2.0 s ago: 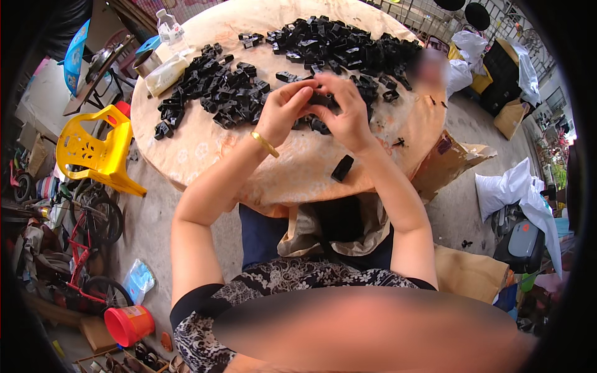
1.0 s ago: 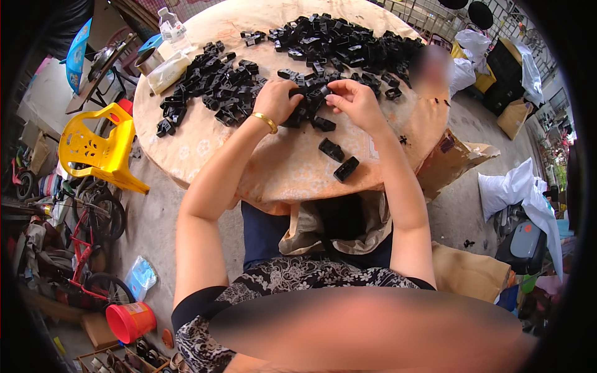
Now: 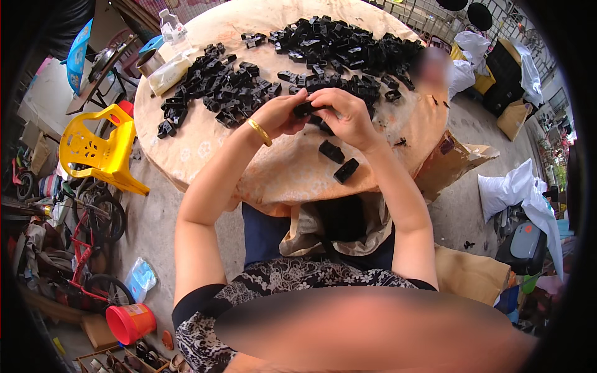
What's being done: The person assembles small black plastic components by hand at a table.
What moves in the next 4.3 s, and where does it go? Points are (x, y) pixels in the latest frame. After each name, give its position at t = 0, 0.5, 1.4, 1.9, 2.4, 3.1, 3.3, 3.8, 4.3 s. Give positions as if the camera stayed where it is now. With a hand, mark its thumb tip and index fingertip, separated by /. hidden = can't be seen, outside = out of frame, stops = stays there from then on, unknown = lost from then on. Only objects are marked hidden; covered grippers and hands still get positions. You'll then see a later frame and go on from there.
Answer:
black plastic housing: (304, 109) (312, 110) (301, 158) stops
black plastic housing: hidden hidden (314, 110) (307, 96) (316, 110) (318, 135) stops
black plastic housing: hidden hidden hidden hidden hidden hidden (305, 101) (303, 104) (317, 88)
left hand: (304, 88)/(310, 106) (317, 115)/(319, 112) (312, 119)/(307, 108) (299, 85)/(309, 87) (305, 90)/(320, 102) (327, 145)/(330, 134) (303, 103)/(305, 85) (292, 109)/(300, 99) (312, 94)/(311, 86)
right hand: (319, 110)/(317, 102) (317, 117)/(311, 86) (326, 107)/(331, 97) (325, 99)/(323, 84) (314, 119)/(310, 84) (330, 100)/(334, 95) (322, 111)/(327, 101) (362, 75)/(362, 68) (325, 94)/(328, 84)

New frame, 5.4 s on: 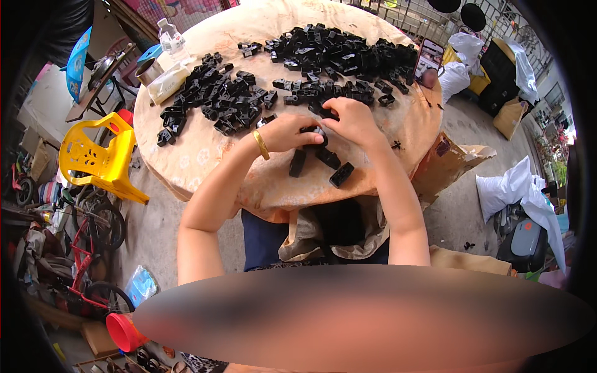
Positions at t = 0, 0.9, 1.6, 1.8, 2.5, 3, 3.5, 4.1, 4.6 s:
black plastic housing: hidden (312, 100) (303, 105) (295, 99) (310, 141) hidden hidden hidden hidden
black plastic housing: hidden hidden hidden hidden hidden (293, 74) (312, 101) (305, 114) (301, 139)
left hand: (318, 138)/(313, 129) (309, 103)/(316, 96) (313, 105)/(315, 100) (303, 94)/(308, 89) (294, 83)/(288, 83) (298, 81)/(293, 67) (302, 87)/(314, 94) (310, 120)/(315, 113) (324, 116)/(313, 102)
right hand: (326, 120)/(328, 108) (320, 106)/(316, 93) (313, 116)/(311, 93) (328, 91)/(331, 79) (318, 117)/(320, 103) (332, 101)/(330, 94) (325, 103)/(319, 90) (335, 107)/(333, 95) (339, 99)/(336, 78)

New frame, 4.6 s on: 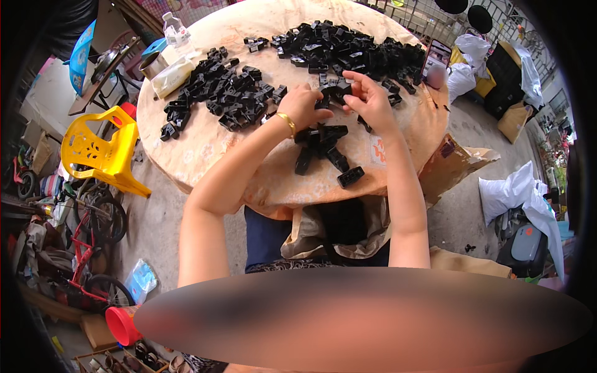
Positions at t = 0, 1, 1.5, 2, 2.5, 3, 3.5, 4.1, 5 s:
black plastic housing: (322, 104) (308, 95) (311, 101) (324, 96) (324, 129) hidden hidden hidden hidden
black plastic housing: hidden hidden hidden hidden hidden (314, 99) (313, 89) (325, 91) (307, 130)
left hand: (329, 114)/(319, 100) (313, 106)/(311, 92) (314, 111)/(316, 95) (322, 98)/(325, 83) (328, 122)/(329, 115) (311, 108)/(311, 99) (316, 90)/(315, 82) (320, 92)/(318, 76) (301, 92)/(303, 77)
right hand: (346, 97)/(343, 77) (325, 107)/(327, 93) (326, 110)/(326, 99) (328, 100)/(331, 83) (368, 87)/(370, 82) (342, 90)/(342, 76) (326, 99)/(324, 83) (323, 101)/(325, 83) (352, 100)/(349, 85)

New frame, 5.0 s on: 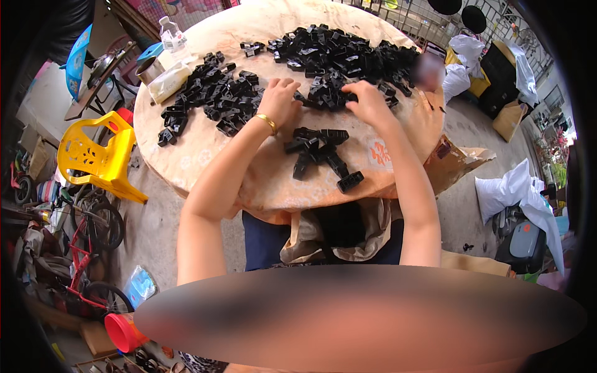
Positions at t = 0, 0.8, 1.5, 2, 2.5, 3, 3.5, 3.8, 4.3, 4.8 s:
black plastic housing: (299, 97) (304, 83) (309, 83) (306, 85) (314, 113) (337, 120) stops
black plastic housing: hidden hidden hidden hidden hidden (274, 118) (317, 102) (312, 104) (310, 86) (308, 87)
left hand: (298, 96)/(300, 82) (311, 95)/(305, 80) (304, 91)/(304, 81) (304, 87)/(302, 78) (319, 120)/(321, 100) (273, 127)/(268, 115) (314, 112)/(323, 98) (312, 113)/(312, 99) (306, 91)/(305, 85) (302, 88)/(301, 79)
right hand: (348, 104)/(346, 89) (315, 82)/(313, 74) (317, 83)/(312, 84) (315, 87)/(313, 80) (349, 75)/(349, 70) (336, 82)/(333, 72) (337, 73)/(332, 70) (319, 87)/(313, 85) (318, 83)/(311, 83) (314, 89)/(313, 81)

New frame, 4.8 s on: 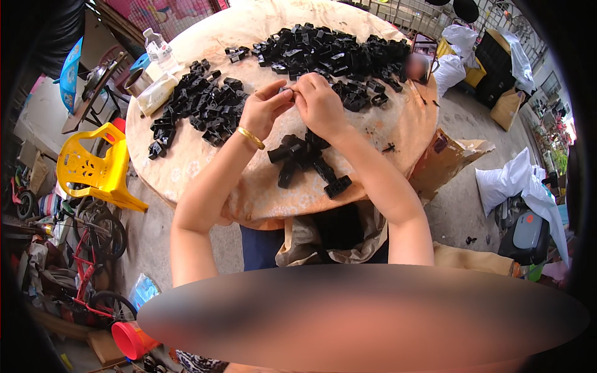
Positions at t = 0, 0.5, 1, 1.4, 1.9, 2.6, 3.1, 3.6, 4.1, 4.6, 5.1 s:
black plastic housing: (290, 91) (316, 124) (340, 157) stops
black plastic housing: hidden hidden (315, 106) (306, 107) (306, 104) (290, 86) (290, 85) (295, 91) (308, 121) (329, 145) (329, 145)
black plastic housing: hidden hidden hidden hidden hidden (297, 109) (297, 109) (297, 109) (299, 109) (301, 109) (294, 91)
left hand: (286, 92)/(286, 82) (296, 106)/(297, 84) (311, 109)/(315, 100) (309, 111)/(309, 99) (312, 114)/(312, 102) (290, 87)/(290, 79) (292, 95)/(290, 80) (289, 90)/(293, 76) (309, 128)/(315, 117) (298, 114)/(303, 103) (288, 91)/(293, 85)
right hand: (299, 92)/(296, 83) (328, 67)/(327, 63) (374, 98)/(369, 91) (368, 93)/(363, 84) (353, 79)/(355, 68) (305, 89)/(303, 76) (301, 92)/(299, 78) (296, 98)/(294, 76) (366, 65)/(370, 57) (356, 70)/(362, 61) (305, 89)/(301, 84)

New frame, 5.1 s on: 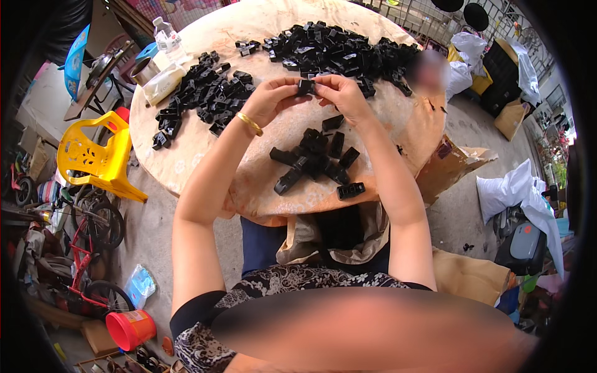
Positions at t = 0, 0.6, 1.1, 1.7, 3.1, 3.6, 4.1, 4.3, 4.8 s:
black plastic housing: (304, 88) (298, 94) (303, 89) (311, 136) stops
black plastic housing: hidden hidden hidden (272, 105) (307, 80) (306, 80) (303, 82) (306, 81) (311, 119)
left hand: (298, 88)/(304, 82) (300, 104)/(302, 93) (301, 93)/(302, 77) (274, 110)/(270, 95) (305, 83)/(305, 77) (305, 87)/(305, 74) (307, 87)/(310, 69) (308, 86)/(310, 69) (335, 107)/(328, 108)
right hand: (315, 87)/(311, 82) (310, 93)/(308, 89) (311, 92)/(309, 90) (364, 80)/(371, 79) (319, 90)/(317, 73) (317, 88)/(314, 73) (312, 89)/(309, 70) (315, 90)/(312, 75) (362, 87)/(364, 80)

